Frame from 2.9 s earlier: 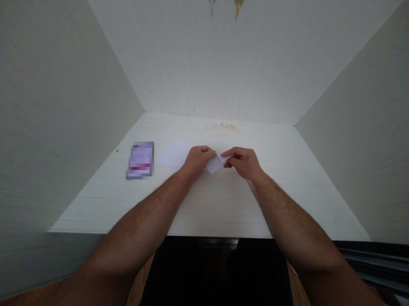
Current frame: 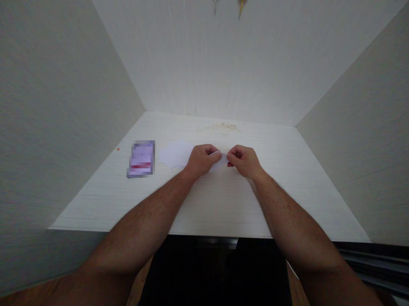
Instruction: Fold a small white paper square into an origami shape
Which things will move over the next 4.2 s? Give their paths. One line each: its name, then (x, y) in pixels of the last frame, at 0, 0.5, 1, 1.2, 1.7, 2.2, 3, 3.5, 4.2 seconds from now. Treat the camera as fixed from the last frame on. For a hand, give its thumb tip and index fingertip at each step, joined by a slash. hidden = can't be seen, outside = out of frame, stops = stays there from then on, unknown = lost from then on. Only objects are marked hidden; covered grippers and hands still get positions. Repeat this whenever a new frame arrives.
left hand: (221, 155)/(219, 157) (220, 152)/(216, 154) (218, 152)/(215, 153) (219, 151)/(214, 152) (220, 152)/(215, 154) (221, 152)/(217, 154) (220, 153)/(220, 149) (218, 149)/(218, 147) (222, 156)/(218, 159)
right hand: (227, 156)/(229, 158) (231, 153)/(232, 156) (233, 149)/(234, 151) (227, 156)/(230, 152) (229, 151)/(229, 149) (227, 153)/(228, 151) (225, 156)/(221, 154) (230, 159)/(219, 152) (223, 158)/(225, 162)

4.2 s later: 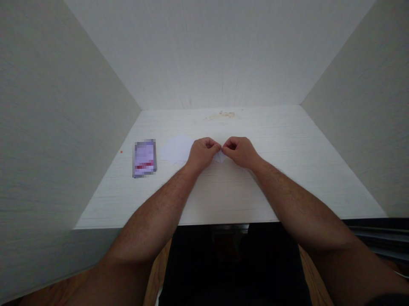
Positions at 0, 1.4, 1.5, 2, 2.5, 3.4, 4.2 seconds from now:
small folded white paper: (220, 156) (222, 144) (222, 144) (223, 142) (221, 145) (220, 146) (225, 138)
left hand: (221, 145)/(218, 149) (227, 153)/(225, 156) (226, 154)/(225, 156) (226, 154)/(223, 157) (217, 140)/(215, 139) (220, 143)/(216, 141) (218, 143)/(215, 143)
right hand: (223, 148)/(225, 151) (229, 140)/(231, 143) (229, 140)/(231, 143) (230, 137)/(232, 141) (227, 141)/(229, 143) (223, 143)/(224, 145) (230, 135)/(228, 138)

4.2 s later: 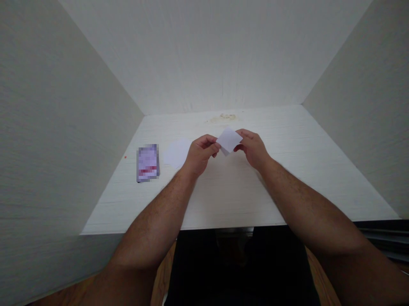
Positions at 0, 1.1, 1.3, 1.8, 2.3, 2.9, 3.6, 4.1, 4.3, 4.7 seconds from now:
small folded white paper: (229, 140) (228, 152) (227, 152) (224, 156) (226, 151) (225, 153) (223, 155) (224, 160) stops
left hand: (222, 146)/(218, 145) (221, 151)/(220, 154) (220, 151)/(220, 154) (218, 149)/(216, 151) (222, 143)/(218, 149) (223, 143)/(218, 149) (222, 144)/(218, 149) (225, 150)/(223, 154) stops
right hand: (233, 137)/(231, 140) (230, 147)/(229, 150) (229, 147)/(228, 151) (231, 150)/(225, 150) (234, 150)/(223, 141) (232, 150)/(226, 147) (229, 151)/(225, 149) (223, 151)/(229, 154) stops

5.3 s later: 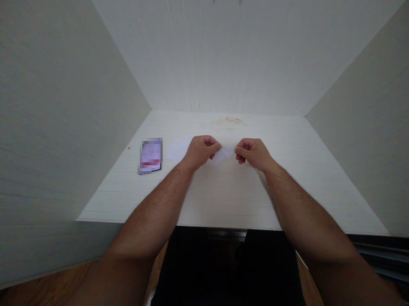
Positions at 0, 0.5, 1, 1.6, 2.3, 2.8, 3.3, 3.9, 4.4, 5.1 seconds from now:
small folded white paper: (225, 154) (227, 160) (231, 159) (227, 150) (227, 149) (223, 146) (224, 146) (229, 148) stops
left hand: (221, 146)/(218, 150) (229, 156)/(223, 159) (229, 156)/(225, 161) (224, 146)/(220, 150) (230, 150)/(231, 146) (229, 152)/(226, 144) (230, 151)/(228, 142) (232, 153)/(233, 143) (234, 151)/(233, 141) (229, 143)/(224, 150)
right hand: (233, 150)/(237, 153) (235, 152)/(239, 155) (237, 148)/(241, 151) (229, 152)/(233, 150) (225, 153)/(228, 152) (225, 154)/(228, 151) (226, 152)/(230, 149) (233, 149)/(230, 144) (233, 148)/(233, 149) (232, 151)/(230, 151)

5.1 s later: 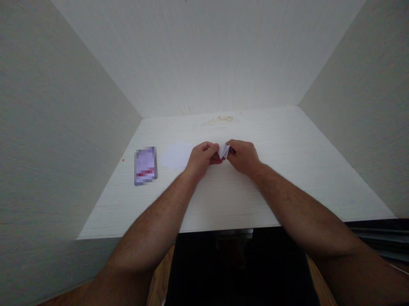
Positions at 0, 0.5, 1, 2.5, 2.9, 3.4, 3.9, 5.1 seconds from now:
left hand: (221, 144)/(217, 151) (223, 148)/(221, 149) (223, 148)/(221, 148) (223, 149)/(221, 150) (221, 147)/(219, 150) (221, 147)/(219, 149) (222, 148)/(218, 153) (213, 142)/(213, 148)
right hand: (226, 151)/(224, 151) (227, 152)/(225, 148) (226, 149)/(226, 149) (224, 147)/(224, 141) (223, 146)/(225, 141) (223, 147)/(223, 143) (221, 148)/(223, 147) (225, 144)/(231, 149)

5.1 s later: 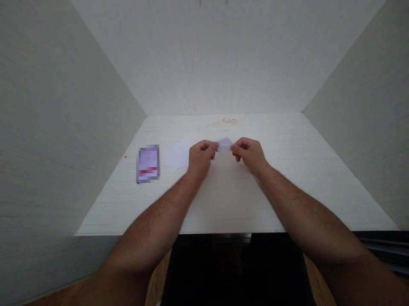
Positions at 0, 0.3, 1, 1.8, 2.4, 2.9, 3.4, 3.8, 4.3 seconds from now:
small folded white paper: (224, 146) (226, 148) (225, 152) (223, 155) (227, 155) (227, 154) (225, 150) (227, 150) (232, 155)
left hand: (218, 143)/(217, 150) (223, 145)/(219, 149) (226, 145)/(222, 149) (222, 146)/(220, 149) (229, 152)/(224, 152) (229, 152)/(224, 152) (225, 145)/(218, 148) (226, 149)/(222, 151) (230, 156)/(226, 159)
right hand: (230, 146)/(235, 151) (230, 148)/(235, 152) (229, 152)/(235, 156) (228, 154)/(234, 157) (229, 151)/(232, 152) (229, 152)/(233, 156) (226, 153)/(235, 157) (229, 147)/(234, 149) (230, 147)/(233, 150)

